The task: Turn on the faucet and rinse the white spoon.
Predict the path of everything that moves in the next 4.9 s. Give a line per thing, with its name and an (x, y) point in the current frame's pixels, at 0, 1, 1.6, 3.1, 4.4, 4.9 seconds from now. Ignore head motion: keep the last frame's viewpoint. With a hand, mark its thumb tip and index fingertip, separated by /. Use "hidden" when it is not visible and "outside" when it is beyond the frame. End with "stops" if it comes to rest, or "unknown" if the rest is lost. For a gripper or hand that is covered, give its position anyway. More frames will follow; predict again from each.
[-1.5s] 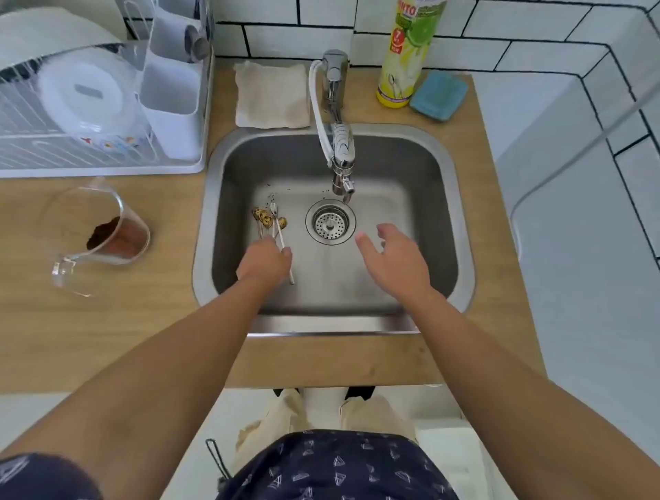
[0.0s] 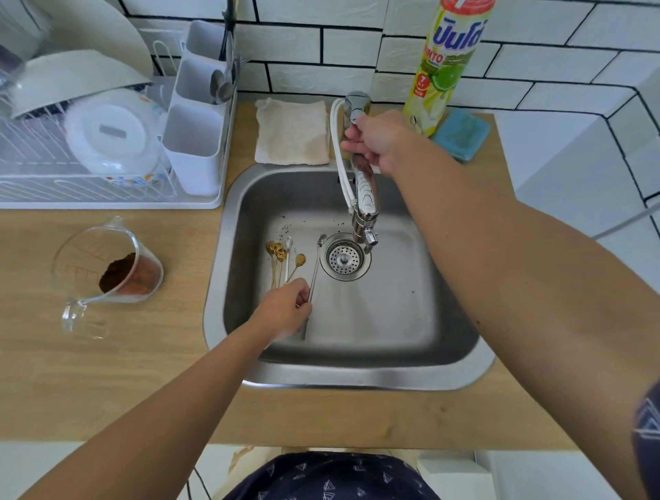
long white spoon: (312, 286) (307, 291) (328, 290) (313, 271) (321, 281) (323, 281)
left hand: (309, 303)/(309, 302) (304, 300)/(309, 291) (322, 297)/(329, 302) (307, 275)/(310, 286) (322, 275)/(313, 302) (319, 278)/(311, 305)
right hand: (362, 120)/(354, 126) (378, 110)/(367, 123) (343, 265)/(350, 258) (339, 241)/(337, 234) (347, 250)/(340, 251) (350, 250)/(346, 252)

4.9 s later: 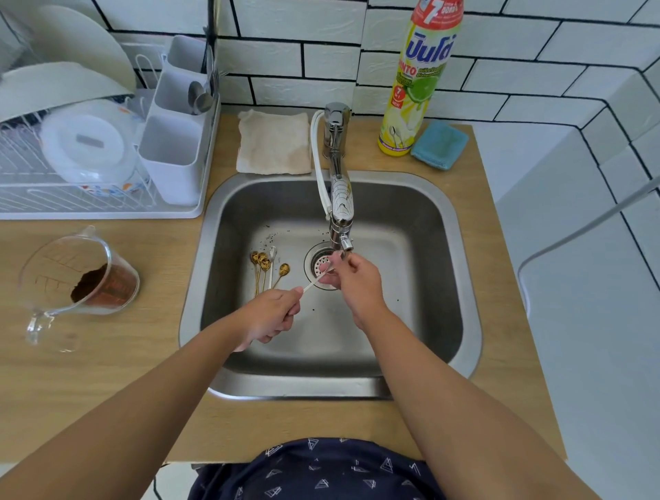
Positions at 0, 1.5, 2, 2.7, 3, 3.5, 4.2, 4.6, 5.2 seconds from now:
long white spoon: (304, 290) (301, 290) (299, 290) (371, 264) (362, 261) (364, 262) (370, 251) (348, 260) (327, 274)
left hand: (301, 287)/(292, 314) (301, 291)/(293, 323) (297, 292)/(291, 313) (346, 265)/(356, 267) (349, 263)/(349, 279) (350, 263)/(351, 273) (339, 256)/(335, 278) (330, 267)/(336, 283) (317, 278)/(316, 298)
right hand: (332, 258)/(328, 261) (315, 266)/(318, 259) (319, 267)/(318, 266) (385, 255)/(381, 256) (373, 250)/(369, 254) (377, 248)/(370, 246) (383, 240)/(375, 242) (343, 255)/(340, 258) (332, 260)/(330, 267)

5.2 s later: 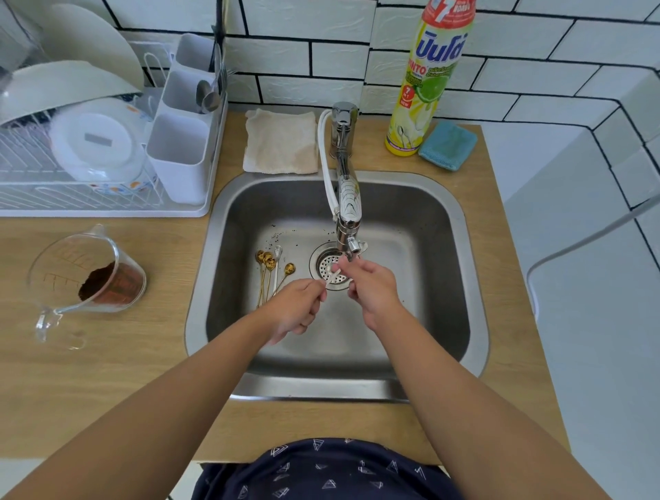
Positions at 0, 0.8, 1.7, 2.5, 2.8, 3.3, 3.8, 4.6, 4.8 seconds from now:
long white spoon: (332, 275) (329, 279) (344, 266) (372, 257) (329, 277) (310, 294) stops
left hand: (323, 279)/(321, 299) (323, 283)/(319, 299) (322, 278)/(317, 302) (349, 260)/(343, 292) (316, 280)/(321, 299) (306, 298)/(303, 314) (313, 292)/(299, 315) (306, 284)/(300, 315) (307, 288)/(304, 312)
right hand: (338, 261)/(335, 268) (329, 269)/(327, 277) (332, 265)/(328, 273) (365, 256)/(369, 252) (346, 260)/(356, 249) (329, 269)/(327, 268) (342, 259)/(330, 263) (327, 268)/(328, 263) (338, 261)/(330, 268)

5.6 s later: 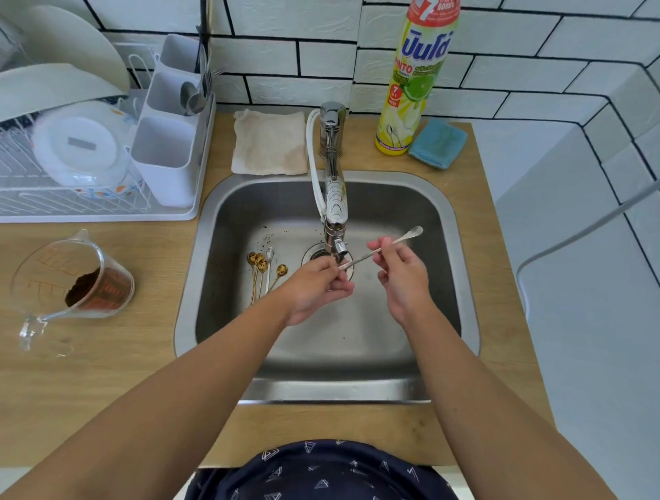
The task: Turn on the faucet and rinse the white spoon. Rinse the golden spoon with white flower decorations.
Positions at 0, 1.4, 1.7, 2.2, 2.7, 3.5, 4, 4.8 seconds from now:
long white spoon: (373, 253) (377, 274) (377, 276) (355, 269) (356, 265) (353, 259) (354, 261) (345, 255)
golden spoon with white flower: (269, 292) (285, 282) (279, 292) (311, 304) (308, 305) (305, 298) stops
left hand: (338, 268)/(349, 268) (291, 280)/(291, 281) (282, 288)/(280, 288) (321, 292)/(320, 299) (322, 289)/(320, 300) (314, 281)/(317, 299) (314, 278)/(316, 295) (313, 276)/(319, 292)
right hand: (384, 241)/(374, 243) (357, 262)/(352, 268) (354, 265)/(351, 270) (320, 272)/(327, 265) (333, 263)/(327, 269) (324, 261)/(324, 267) (333, 258)/(322, 261) (327, 254)/(316, 256)

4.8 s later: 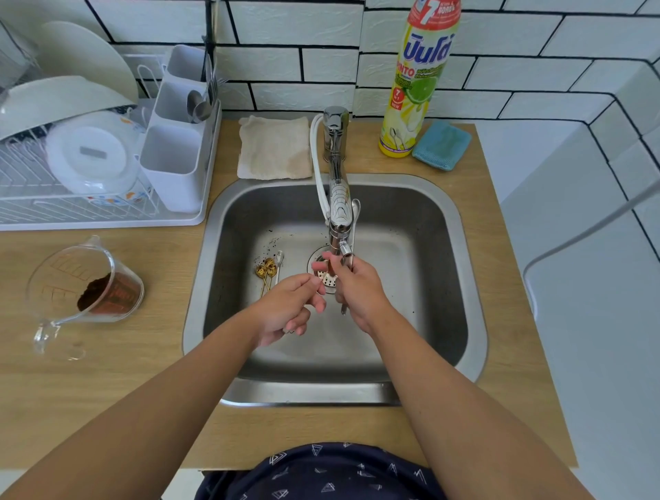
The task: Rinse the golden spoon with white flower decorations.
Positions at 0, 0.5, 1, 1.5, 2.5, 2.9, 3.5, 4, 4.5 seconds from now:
long white spoon: (351, 258) (352, 268) (360, 264) (397, 259) (398, 259) (400, 260) (393, 259) stops
golden spoon with white flower: (310, 297) (313, 298) (318, 294) (349, 263) (363, 259) (362, 260) (355, 256) stops
left hand: (318, 278)/(325, 294) (318, 284)/(323, 300) (322, 290)/(330, 304) (332, 277)/(340, 280) (343, 267)/(348, 270) (349, 267)/(348, 284) (344, 260)/(343, 283) (334, 256)/(332, 285) (341, 267)/(347, 284)
right hand: (333, 257)/(321, 259) (332, 265)/(327, 274) (337, 257)/(332, 266) (365, 248)/(361, 252) (368, 250)/(370, 258) (370, 249)/(369, 255) (363, 250)/(360, 256) stops

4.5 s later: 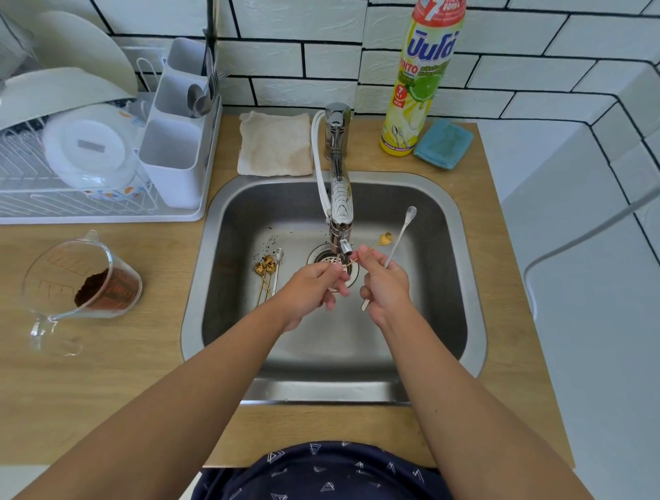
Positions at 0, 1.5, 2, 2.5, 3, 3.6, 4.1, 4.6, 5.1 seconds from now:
long white spoon: (390, 259) (351, 271) (356, 269) (354, 267) (353, 270) (367, 263) (353, 266) stops
golden spoon with white flower: (353, 259) (326, 275) (332, 273) (324, 279) (321, 283) (313, 286) (305, 293) (306, 297) (308, 298)
left hand: (341, 265)/(346, 282) (319, 273)/(312, 295) (320, 278)/(334, 293) (313, 292)/(326, 301) (319, 284)/(312, 297) (318, 281)/(302, 303) (303, 295)/(304, 311) (306, 299)/(301, 319) (305, 299)/(308, 320)
right hand: (359, 249)/(355, 255) (324, 268)/(322, 267) (327, 266)/(322, 271) (328, 265)/(322, 271) (322, 269)/(321, 269) (334, 259)/(340, 254) (332, 262)/(327, 264) (338, 257)/(329, 267) (333, 263)/(329, 270)

